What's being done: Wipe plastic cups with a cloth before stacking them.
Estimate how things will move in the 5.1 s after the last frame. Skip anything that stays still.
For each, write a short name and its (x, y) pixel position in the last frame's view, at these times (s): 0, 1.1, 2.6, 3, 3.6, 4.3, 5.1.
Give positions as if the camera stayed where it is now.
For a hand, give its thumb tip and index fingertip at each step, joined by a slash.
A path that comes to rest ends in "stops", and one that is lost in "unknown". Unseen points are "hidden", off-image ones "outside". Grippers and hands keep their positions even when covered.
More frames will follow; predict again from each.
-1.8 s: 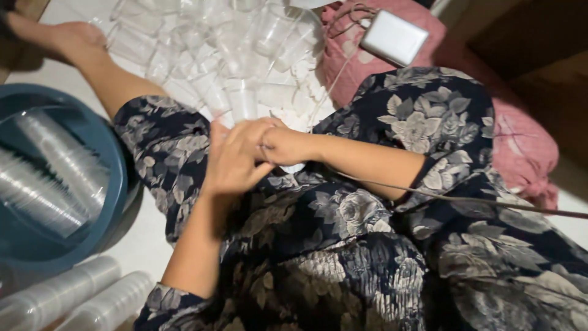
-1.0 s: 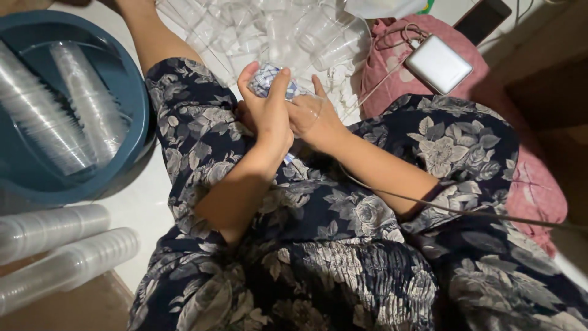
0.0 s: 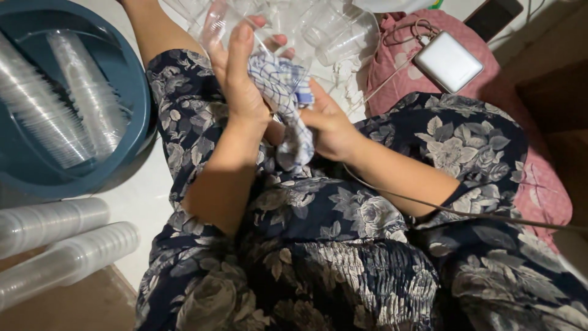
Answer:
blue and white checked cloth: (285, 101) (270, 74) (300, 82) (298, 81) (321, 90) (321, 108) (335, 105)
clear plastic cup: (230, 35) (281, 81) (280, 94) (281, 95) (272, 97) (293, 91) hidden
left hand: (248, 35)/(223, 6) (289, 64)/(259, 49) (312, 94)/(294, 65) (316, 94)/(302, 62) (232, 70)/(256, 53) (221, 66)/(240, 49) (107, 86)/(100, 93)
right hand: (296, 112)/(285, 76) (291, 113)/(281, 91) (309, 112)/(307, 93) (317, 101)/(315, 79) (325, 96)/(322, 68) (323, 67)/(313, 68) (334, 61)/(321, 69)

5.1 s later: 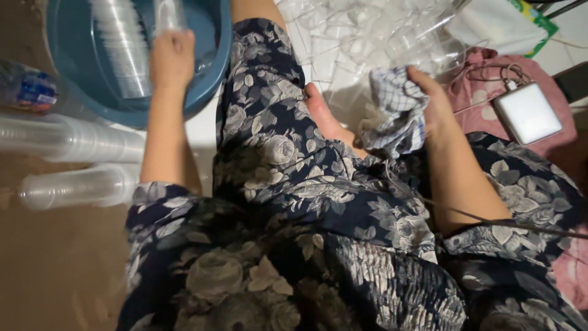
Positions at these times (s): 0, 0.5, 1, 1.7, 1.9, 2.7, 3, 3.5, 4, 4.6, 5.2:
blue and white checked cloth: (397, 110) (384, 121) (379, 119) (355, 114) (360, 154) (347, 79) (343, 91) (333, 79) (338, 73) (374, 103) (359, 114)
clear plastic cup: hidden (172, 52) (175, 49) (346, 91) (340, 123) (352, 83) (344, 87) (344, 91) (347, 88) (283, 44) (353, 68)
left hand: (192, 33)/(184, 38) (183, 50)/(181, 50) (134, 40)/(157, 48) (350, 130)/(358, 49) (346, 151)/(375, 68) (368, 70)/(339, 52) (344, 64)/(328, 56) (356, 74)/(326, 70) (356, 68)/(336, 65) (270, 22)/(284, 19) (343, 56)/(336, 18)
right hand: (411, 67)/(395, 72) (392, 83)/(381, 93) (383, 82)/(373, 89) (360, 101)/(353, 96) (353, 135)/(339, 133) (352, 111)/(348, 89) (344, 110)/(338, 90) (337, 114)/(334, 99) (341, 109)/(338, 93) (392, 91)/(385, 70) (357, 94)/(362, 71)

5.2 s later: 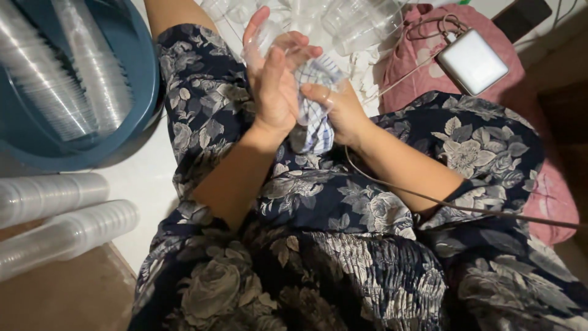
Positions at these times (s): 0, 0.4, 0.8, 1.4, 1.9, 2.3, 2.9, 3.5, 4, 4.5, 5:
blue and white checked cloth: (313, 106) (335, 61) (324, 68) (330, 63) (293, 83) (337, 58) (316, 86) (308, 102) (310, 107) (310, 105) (307, 103)
clear plastic cup: (292, 63) (290, 78) (278, 80) (288, 82) (273, 88) (224, 33) hidden hidden hidden hidden hidden
shorter stack of clear plastic cups: (96, 64) (96, 64) (96, 64) (96, 64) (96, 64) (96, 64) (96, 64) (96, 64) (115, 79) (79, 108) (68, 106)
left hand: (275, 54)/(262, 11) (259, 38)/(240, 22) (256, 42)/(240, 32) (269, 50)/(262, 37) (305, 91)/(287, 58) (250, 28)/(211, 12) (212, 11)/outside (105, 80)/(101, 73) (128, 94)/(68, 63) (47, 81)/(83, 87) (83, 100)/(66, 102)
right hand: (306, 87)/(306, 61) (319, 77)/(328, 58) (313, 90)/(316, 61) (319, 85)/(327, 60) (310, 104)/(304, 81) (347, 74)/(339, 51) (327, 101)/(316, 79) (322, 110)/(312, 93) (324, 112)/(314, 96) (320, 108)/(313, 92) (320, 109)/(312, 90)

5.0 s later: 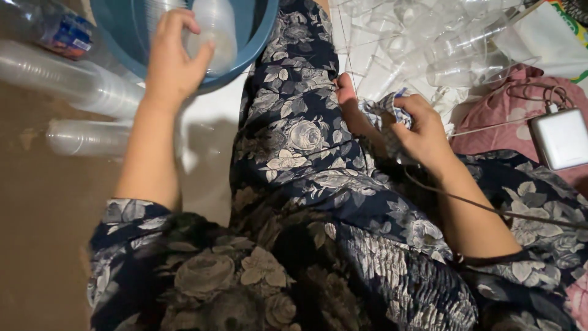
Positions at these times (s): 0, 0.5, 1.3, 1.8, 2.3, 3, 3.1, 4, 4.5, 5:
blue and white checked cloth: (386, 115) (383, 118) (381, 120) (384, 113) (417, 102) (411, 99) (422, 83) (394, 85) (384, 76) (381, 75)
clear plastic cup: hidden hidden (174, 33) (192, 16) (347, 56) (388, 128) (389, 123) (405, 90) (386, 86) (389, 86)
shorter stack of clear plastic cups: (214, 32) (229, 16) stops
left hand: (205, 34)/(191, 30) (200, 38)/(185, 31) (198, 36)/(187, 27) (172, 8)/outside (320, 55)/(308, 51) (394, 108)/(388, 77) (396, 108)/(389, 79) (432, 97)/(377, 56) (422, 94)/(364, 58) (416, 75)/(372, 47)
right hand: (396, 125)/(396, 105) (392, 124)/(391, 106) (389, 126)/(386, 107) (391, 125)/(390, 106) (420, 107)/(423, 93) (405, 122)/(411, 104) (417, 106)/(425, 91) (399, 110)/(405, 79) (374, 110)/(383, 80) (379, 108)/(387, 81)

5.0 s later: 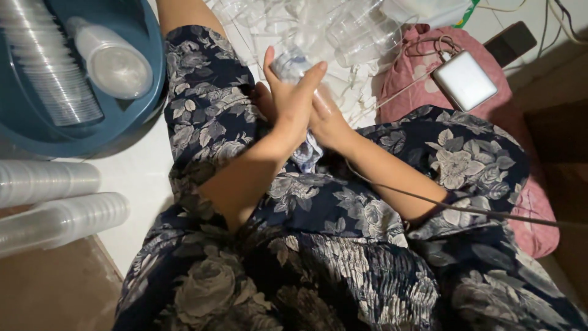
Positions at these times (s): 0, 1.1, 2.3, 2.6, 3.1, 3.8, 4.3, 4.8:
blue and white checked cloth: (294, 72) (340, 76) (436, 69) (427, 64) (411, 51) (355, 75) (343, 85) (340, 87)
clear plastic cup: (303, 81) (308, 75) (251, 43) hidden hidden hidden hidden hidden
left hand: (322, 65)/(276, 47) (323, 84)/(283, 23) (237, 29)/(223, 30) (242, 7)/(251, 24) (276, 1)/(250, 6) (285, 99)/(285, 79) (102, 64)/(81, 55) (91, 68)/(72, 71)
right hand: (303, 104)/(302, 76) (329, 107)/(338, 66) (505, 13)/(525, 7) (445, 27)/(451, 24) (410, 45)/(420, 30) (363, 64)/(368, 52) (348, 72)/(354, 61) (346, 74)/(351, 63)

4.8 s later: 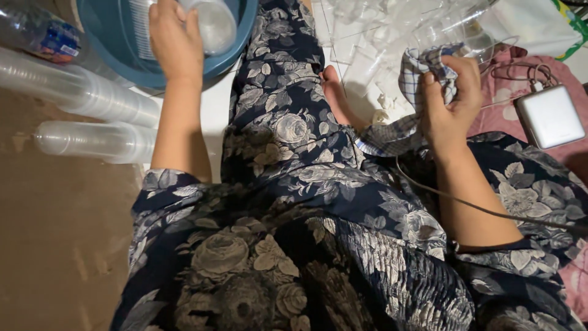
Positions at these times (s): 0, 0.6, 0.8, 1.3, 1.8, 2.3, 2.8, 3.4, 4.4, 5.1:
blue and white checked cloth: (421, 87) (420, 92) (418, 92) (407, 99) (406, 94) (374, 107) (374, 107) (400, 118) (381, 123) (375, 127)
clear plastic cup: hidden (188, 24) (183, 19) (294, 18) (373, 82) (358, 92) (221, 3) (389, 70) (397, 61) (399, 63)
left hand: (192, 16)/(178, 15) (174, 13)/(161, 10) (154, 3)/(148, 2) (276, 17)/(262, 24) (374, 99)/(377, 91) (357, 66)/(357, 57) outside (406, 84)/(372, 37) (424, 57)/(386, 19) (411, 45)/(393, 18)
right hand: (431, 76)/(440, 65) (426, 78)/(436, 69) (426, 78)/(436, 69) (413, 97)/(444, 84) (403, 93)/(425, 85) (373, 127)/(384, 109) (371, 123)/(386, 107) (431, 86)/(452, 83) (402, 96)/(412, 67) (405, 90)/(414, 56)

